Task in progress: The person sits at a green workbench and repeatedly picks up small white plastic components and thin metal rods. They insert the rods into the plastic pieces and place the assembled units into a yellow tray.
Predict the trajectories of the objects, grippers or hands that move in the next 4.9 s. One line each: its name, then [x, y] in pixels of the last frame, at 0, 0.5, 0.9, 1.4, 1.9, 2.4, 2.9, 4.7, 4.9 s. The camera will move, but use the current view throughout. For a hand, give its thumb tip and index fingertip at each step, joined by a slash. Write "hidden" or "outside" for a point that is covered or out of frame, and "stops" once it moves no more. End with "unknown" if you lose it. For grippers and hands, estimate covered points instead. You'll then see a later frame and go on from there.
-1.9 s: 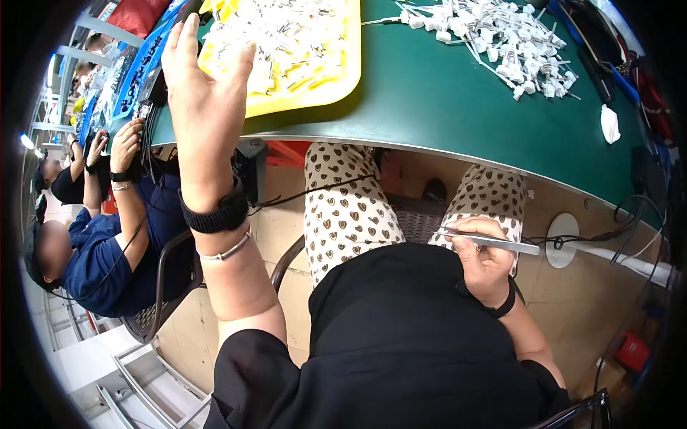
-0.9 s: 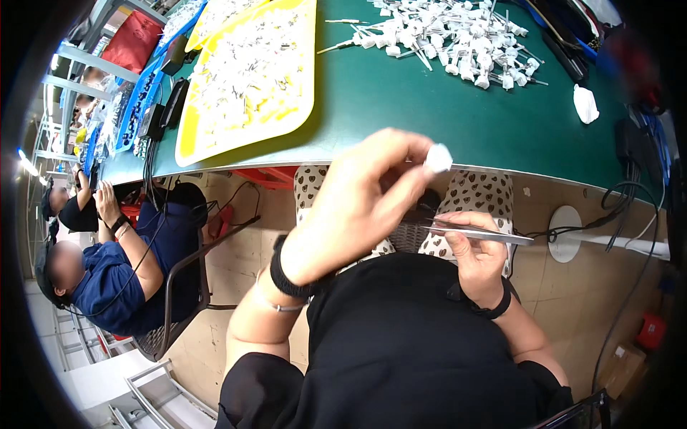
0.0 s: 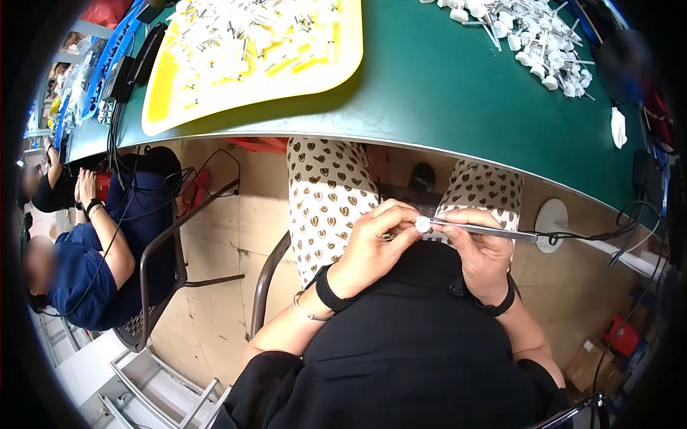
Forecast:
right hand: [444, 230]/[446, 216] [444, 225]/[445, 215] [445, 224]/[447, 216] [444, 224]/[444, 218] [447, 222]/[445, 218] [442, 229]/[444, 223] [441, 230]/[444, 223] [439, 229]/[440, 225] [434, 233]/[434, 228]

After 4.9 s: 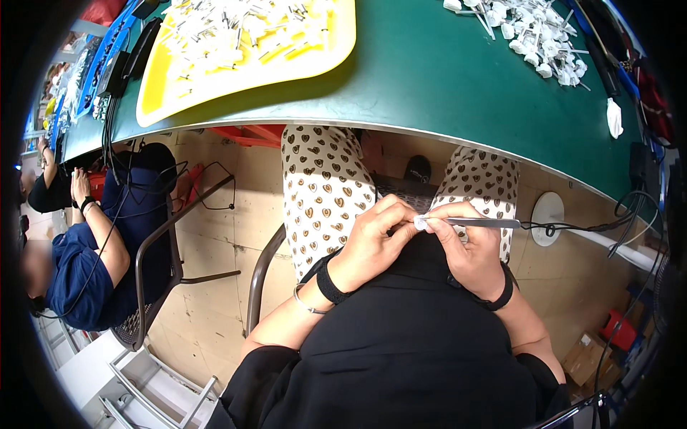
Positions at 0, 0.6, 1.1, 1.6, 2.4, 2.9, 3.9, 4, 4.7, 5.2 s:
metal tweezers: [472, 222] [480, 222] [480, 220] [483, 219] [482, 219] [477, 221] [508, 230] [510, 231] [500, 237] [504, 235]
white plastic component with rod: hidden hidden hidden hidden hidden hidden hidden hidden outside [430, 18]
left hand: [416, 225]/[418, 220] [420, 225]/[416, 219] [420, 224]/[415, 219] [419, 224]/[416, 220] [418, 224]/[415, 220] [418, 225]/[415, 221] [489, 10]/outside [488, 14]/outside outside [426, 27]/[416, 4]
right hand: [431, 221]/[431, 216] [438, 219]/[440, 211] [439, 217]/[440, 211] [443, 216]/[443, 211] [443, 214]/[443, 212] [436, 221]/[438, 215] [467, 227]/[477, 215] [469, 227]/[479, 215] [462, 235]/[474, 226] [462, 232]/[472, 221]

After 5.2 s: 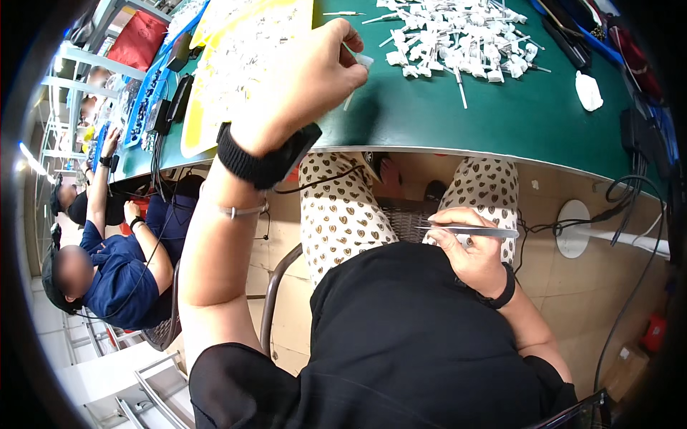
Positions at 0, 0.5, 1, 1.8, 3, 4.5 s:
metal tweezers: [472, 231] [451, 217] [444, 216] [449, 217] stops
white plastic component with rod: [363, 61] [401, 219] [398, 216] [405, 225] [406, 227] [409, 229]
left hand: [359, 70]/[351, 53] [397, 236]/[402, 205] [399, 228]/[404, 219] [402, 233]/[404, 222] [403, 234]/[405, 225] [406, 235]/[405, 227]
right hand: [430, 231]/[437, 221] [425, 232]/[420, 219] [416, 227]/[416, 213] [414, 220]/[414, 211] stops

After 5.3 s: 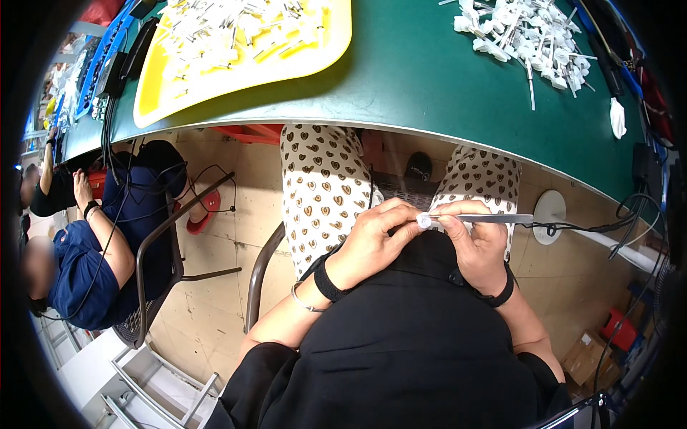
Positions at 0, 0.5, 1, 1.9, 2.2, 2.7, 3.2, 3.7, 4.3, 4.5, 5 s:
metal tweezers: [481, 218] [476, 224] [483, 224] [481, 216] [481, 220] [484, 218] [482, 217] [481, 216] [499, 238] [500, 234] [500, 241]
white plastic component with rod: [424, 220] [424, 221] [423, 220] [423, 220] [424, 220] [424, 219] [424, 218] [424, 218] [419, 216] [271, 94] hidden
left hand: [420, 228]/[420, 218] [419, 227]/[422, 218] [416, 226]/[421, 216] [418, 228]/[420, 218] [419, 227]/[420, 217] [420, 228]/[421, 218] [418, 227]/[424, 215] [418, 226]/[421, 216] [413, 222]/[418, 211] [294, 95]/[288, 65] outside
right hand: [440, 217]/[441, 212] [433, 221]/[436, 217] [439, 222]/[442, 209] [441, 216]/[442, 212] [441, 217]/[441, 211] [442, 216]/[442, 211] [443, 215]/[443, 210] [443, 214]/[442, 211] [454, 231]/[463, 219] [454, 230]/[462, 216] [455, 239]/[466, 225]

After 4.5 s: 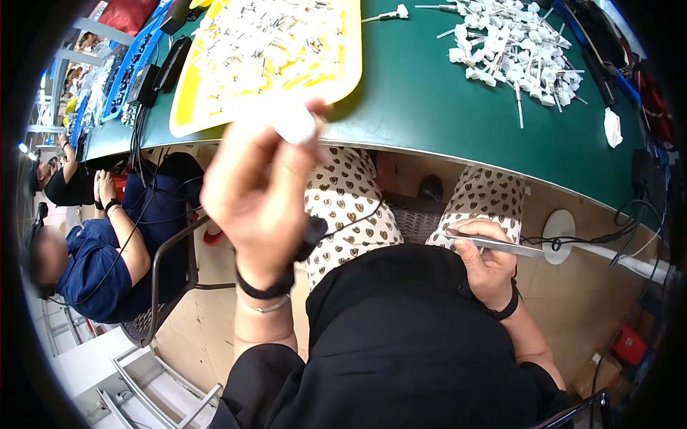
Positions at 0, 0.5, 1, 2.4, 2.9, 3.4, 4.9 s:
metal tweezers: [495, 243] [497, 251] [502, 248] [502, 230] [490, 231] [485, 233] [508, 211]
white plastic component with rod: [400, 12] [414, 22] [431, 36] outside outside [386, 3] hidden
left hand: [312, 123]/[307, 99] [393, 19]/[378, 18] [420, 73]/[414, 64] outside outside/[303, 5] [382, 21]/[367, 26] [477, 63]/[475, 45]
right hand: [452, 241]/[460, 228] [454, 250]/[464, 237] [463, 243]/[472, 229] [468, 229]/[475, 217] [451, 232]/[457, 221] [452, 236]/[458, 225] [480, 211]/[481, 204]

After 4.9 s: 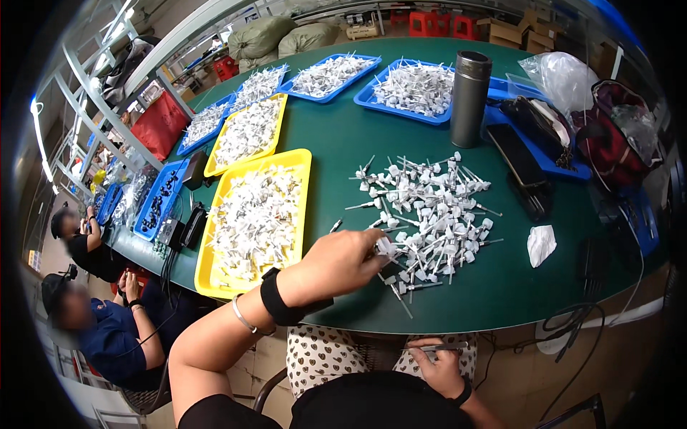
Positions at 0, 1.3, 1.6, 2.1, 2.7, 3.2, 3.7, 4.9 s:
metal tweezers: [438, 347] [440, 345] [437, 345] [435, 343] [432, 347] [423, 351] [413, 361] [413, 367]
white plastic component with rod: hidden hidden hidden hidden [393, 325] [364, 341] [367, 351] [385, 364]
left hand: [382, 259]/[385, 240] [396, 209]/[396, 195] [390, 219]/[392, 203] [439, 266]/[451, 233] [395, 344]/[405, 329] [370, 351]/[378, 342] [371, 358]/[380, 352] [379, 371]/[383, 367]
right hand: [411, 351]/[414, 345] [411, 350]/[415, 345] [409, 351]/[413, 345] [410, 349]/[414, 343] [409, 351]/[410, 344] [398, 356]/[399, 348] [391, 364]/[392, 352] [390, 369]/[390, 358]

